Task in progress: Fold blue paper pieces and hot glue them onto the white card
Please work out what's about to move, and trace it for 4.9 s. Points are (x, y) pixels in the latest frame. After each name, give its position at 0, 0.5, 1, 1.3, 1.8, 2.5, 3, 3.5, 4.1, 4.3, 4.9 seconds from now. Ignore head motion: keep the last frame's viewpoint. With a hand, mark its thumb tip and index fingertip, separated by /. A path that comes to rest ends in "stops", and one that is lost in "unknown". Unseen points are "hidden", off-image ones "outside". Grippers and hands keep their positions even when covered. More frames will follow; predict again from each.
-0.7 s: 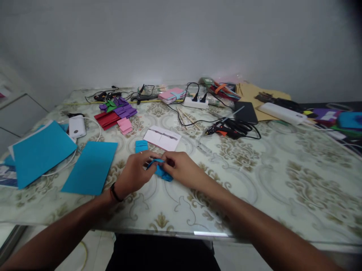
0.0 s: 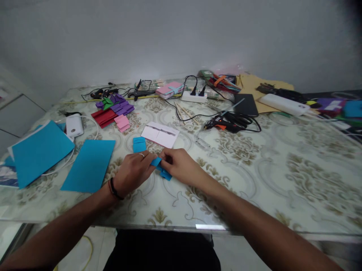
partly folded blue paper piece: (161, 168) (158, 161) (152, 159) (151, 162) (152, 168) (155, 164) (158, 170) stops
left hand: (153, 162)/(154, 162) (156, 154)/(153, 152) (153, 157)/(148, 159) (153, 159)/(154, 152) (154, 159)/(156, 156) (149, 153)/(152, 156) (152, 164)/(156, 159) (153, 164)/(157, 162) (153, 166)/(157, 160) (153, 166)/(158, 161) (151, 169)/(153, 171)
right hand: (162, 162)/(161, 166) (158, 153)/(164, 159) (159, 156)/(158, 139) (161, 161)/(150, 152) (162, 162)/(152, 158) (165, 159)/(161, 158) (160, 166)/(156, 165) (160, 165)/(158, 163) (162, 164)/(158, 160) (163, 163)/(159, 159) (163, 166)/(156, 165)

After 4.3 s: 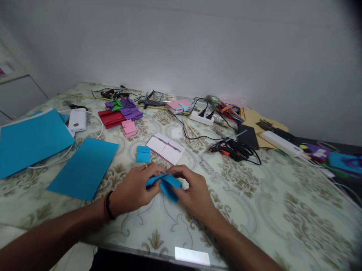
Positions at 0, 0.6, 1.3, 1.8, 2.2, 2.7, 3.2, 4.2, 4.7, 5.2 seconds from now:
partly folded blue paper piece: (166, 184) (166, 187) (163, 181) (167, 182) (164, 179) (164, 176) (167, 176) (176, 183) (178, 192) (179, 196)
left hand: (158, 181)/(165, 176) (157, 184)/(160, 187) (159, 174)/(162, 167) (154, 177)/(160, 173) (150, 168)/(158, 164) (159, 169)/(159, 164) (163, 171)/(157, 168) (168, 181)/(169, 185) (171, 191)/(175, 192) (171, 194)/(174, 197)
right hand: (169, 179)/(167, 175) (170, 184)/(164, 181) (170, 174)/(170, 168) (177, 179)/(176, 177) (178, 179)/(170, 171) (169, 174)/(170, 175) (172, 172)/(176, 169) (178, 182)/(178, 176) (174, 186)/(172, 185) (175, 189)/(174, 193)

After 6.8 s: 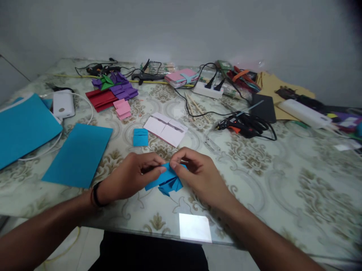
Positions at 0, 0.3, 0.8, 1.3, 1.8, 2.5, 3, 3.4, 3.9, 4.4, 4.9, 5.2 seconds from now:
partly folded blue paper piece: (167, 178) (164, 170) (162, 169) (163, 163) (164, 162) (161, 161) (162, 173) stops
left hand: (165, 169)/(166, 172) (162, 163)/(163, 159) (158, 157)/(159, 159) (166, 174)/(166, 153) (163, 167)/(162, 150) (159, 159)/(155, 139) (162, 164)/(158, 168) (162, 164)/(157, 172) (161, 162)/(159, 167) (159, 163)/(163, 162) (163, 167)/(161, 164) (163, 165)/(161, 165)
right hand: (170, 162)/(172, 167) (170, 157)/(171, 162) (166, 162)/(170, 168) (170, 156)/(174, 163) (164, 169)/(169, 171) (158, 174)/(163, 179) (165, 163)/(170, 173) (168, 162)/(169, 176) (168, 161)/(165, 159) (167, 167)/(166, 167) (166, 166)/(167, 161) (165, 165)/(165, 168)

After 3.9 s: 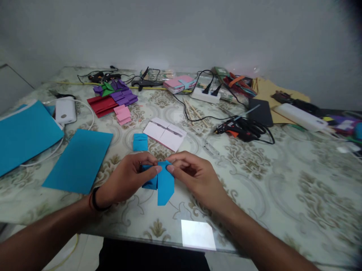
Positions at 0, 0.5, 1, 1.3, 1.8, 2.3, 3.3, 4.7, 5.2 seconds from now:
partly folded blue paper piece: (162, 180) (162, 183) (162, 181) (161, 180) (161, 186) (164, 178) (158, 167) (159, 166) (158, 160)
left hand: (161, 167)/(159, 172) (159, 168)/(163, 167) (163, 172)/(161, 169) (162, 170)/(161, 170) (163, 173)/(159, 179) (163, 169)/(156, 179) (155, 157)/(155, 161) (160, 168)/(162, 167) (159, 163)/(155, 163)
right hand: (167, 167)/(165, 164) (167, 172)/(165, 172) (166, 171)/(167, 166) (165, 170)/(165, 173) (164, 172)/(167, 182) (164, 169)/(169, 178) (174, 180)/(160, 171) (165, 169)/(165, 168) (164, 174)/(166, 159)

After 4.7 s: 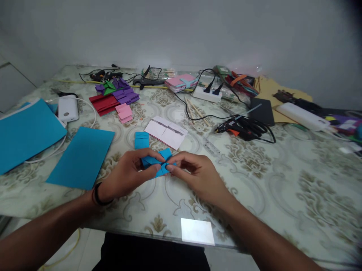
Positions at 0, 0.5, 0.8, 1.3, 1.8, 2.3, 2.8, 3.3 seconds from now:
partly folded blue paper piece: (161, 163) (159, 157) (160, 157) (160, 164) (163, 170) (160, 170) (161, 176) (159, 169)
left hand: (161, 165)/(163, 164) (160, 160)/(156, 160) (160, 161)/(158, 160) (157, 154)/(159, 146) (165, 167)/(160, 175) (164, 165)/(164, 173) (167, 171)/(164, 177) (167, 176)/(167, 178)
right hand: (166, 166)/(166, 165) (165, 170)/(167, 156) (165, 166)/(167, 170) (165, 169)/(176, 176) (166, 164)/(177, 172) (166, 171)/(172, 174) (169, 168)/(176, 179) (166, 170)/(163, 154)

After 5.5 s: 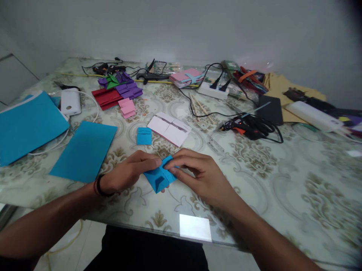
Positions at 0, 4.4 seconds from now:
partly folded blue paper piece: (161, 175) (178, 158)
right hand: (169, 168)/(162, 171) (97, 210)/(101, 201)

